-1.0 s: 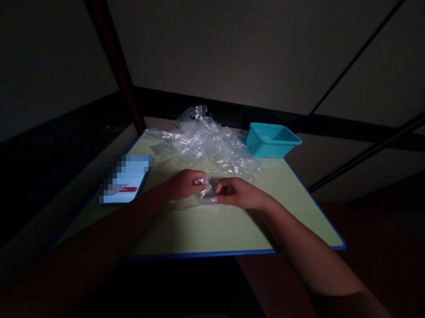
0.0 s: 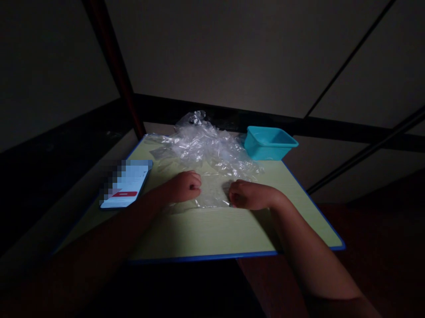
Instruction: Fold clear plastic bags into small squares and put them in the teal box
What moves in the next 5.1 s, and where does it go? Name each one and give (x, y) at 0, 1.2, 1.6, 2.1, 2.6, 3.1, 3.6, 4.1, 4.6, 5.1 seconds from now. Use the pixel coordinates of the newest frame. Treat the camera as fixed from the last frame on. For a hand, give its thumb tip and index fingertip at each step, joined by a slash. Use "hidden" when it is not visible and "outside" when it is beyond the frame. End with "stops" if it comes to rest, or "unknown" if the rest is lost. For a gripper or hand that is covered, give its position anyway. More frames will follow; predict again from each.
left hand: (199, 190)/(190, 193) (205, 188)/(198, 193) (204, 188)/(197, 192) (199, 186)/(193, 189) (206, 187)/(199, 182) (218, 196)/(212, 210) (219, 194)/(214, 207) (218, 189)/(214, 197) (194, 167)/(188, 160) (188, 172)/(185, 165)
right hand: (235, 206)/(234, 207) (211, 196)/(210, 202) (214, 199)/(215, 203) (218, 203)/(214, 207) (215, 195)/(212, 202) (223, 203)/(218, 203) (228, 195)/(229, 199) (228, 199)/(227, 203) (229, 199)/(226, 204) (224, 184)/(226, 180)

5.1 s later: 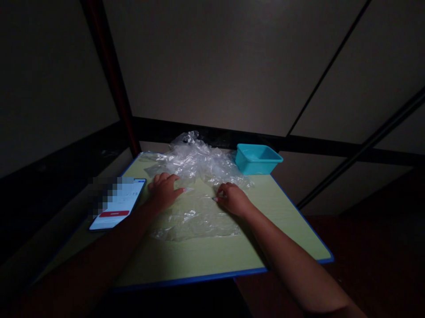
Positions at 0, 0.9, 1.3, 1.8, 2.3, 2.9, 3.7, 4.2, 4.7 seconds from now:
left hand: (182, 188)/(179, 181) (191, 191)/(190, 182) (182, 194)/(191, 186) (183, 191)/(184, 194) (184, 200)/(184, 204) (184, 203)/(183, 207) (191, 176)/(199, 193) (187, 173)/(197, 188) (193, 177)/(199, 196)
right hand: (217, 199)/(218, 195) (218, 198)/(217, 199) (219, 201)/(217, 201) (221, 202)/(216, 201) (224, 199)/(219, 199) (234, 194)/(228, 192) (217, 199)/(217, 199) (208, 207)/(203, 193) (200, 226)/(198, 200)

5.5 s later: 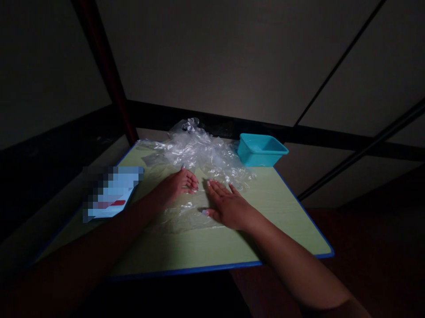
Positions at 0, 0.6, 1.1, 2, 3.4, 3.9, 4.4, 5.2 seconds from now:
clear plastic bag: (196, 211) (189, 211) (187, 211) (190, 211) (191, 212) (192, 213) stops
left hand: (189, 164)/(195, 182) (173, 154)/(185, 172) (166, 156)/(180, 171) (180, 192)/(188, 186) (173, 186)/(176, 185) (182, 191)/(184, 192) (166, 190)/(171, 190) (201, 217)/(202, 184)
right hand: (205, 212)/(207, 184) (197, 223)/(194, 192) (194, 222)/(189, 193) (197, 229)/(193, 196) (201, 232)/(194, 198) stops

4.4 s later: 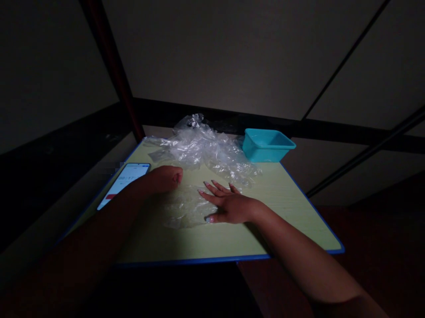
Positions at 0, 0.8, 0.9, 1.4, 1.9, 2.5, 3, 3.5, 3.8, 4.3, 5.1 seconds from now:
clear plastic bag: (197, 206) (200, 207) (202, 207) (198, 207) (200, 208) (202, 205) (203, 199) (205, 201) (206, 199) (212, 197) (214, 193)
left hand: (172, 184)/(177, 184) (206, 210)/(207, 179) (207, 197)/(208, 173) (205, 188)/(214, 172) (208, 193)/(218, 185) (206, 202)/(215, 188) (205, 180)/(211, 189) (207, 196)/(211, 192) (206, 196)/(208, 195) (204, 193)/(201, 196) (206, 189)/(201, 193)
right hand: (208, 224)/(200, 192) (207, 224)/(201, 192) (209, 219)/(202, 185) (234, 253)/(213, 239) (229, 251)/(211, 236) (228, 251)/(212, 233) (221, 225)/(210, 220) (215, 199)/(214, 205) (215, 200)/(211, 199) (231, 198)/(230, 195) (232, 187)/(230, 188)

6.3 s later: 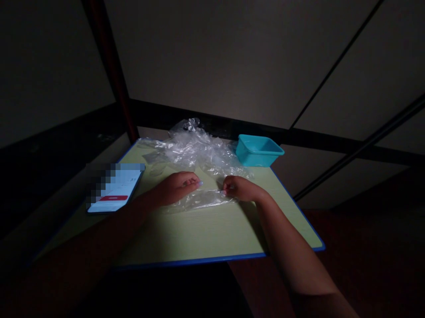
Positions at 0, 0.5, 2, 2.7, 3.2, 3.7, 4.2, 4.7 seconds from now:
left hand: (200, 184)/(199, 186) (197, 198)/(192, 194) (193, 209)/(190, 203) (193, 209)/(186, 202) (192, 195)/(183, 197) (187, 203)/(183, 204) (189, 191)/(184, 193) (189, 185)/(184, 188)

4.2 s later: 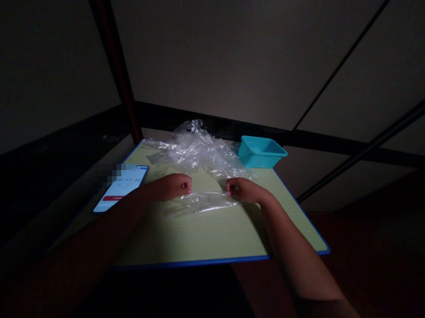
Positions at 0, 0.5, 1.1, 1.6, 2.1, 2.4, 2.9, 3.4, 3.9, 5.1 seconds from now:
left hand: (192, 192)/(187, 194) (192, 186)/(187, 189) (192, 185)/(188, 188) (192, 186)/(187, 188) (191, 186)/(187, 189) (190, 186)/(186, 189) (189, 186)/(185, 188) (189, 186)/(185, 188) (189, 186)/(184, 189) (209, 222)/(215, 199)
right hand: (232, 193)/(229, 195) (232, 193)/(229, 195) (222, 197)/(226, 196) (224, 194)/(225, 196) (223, 195)/(223, 196) (223, 195)/(223, 197) (222, 194)/(222, 196) stops

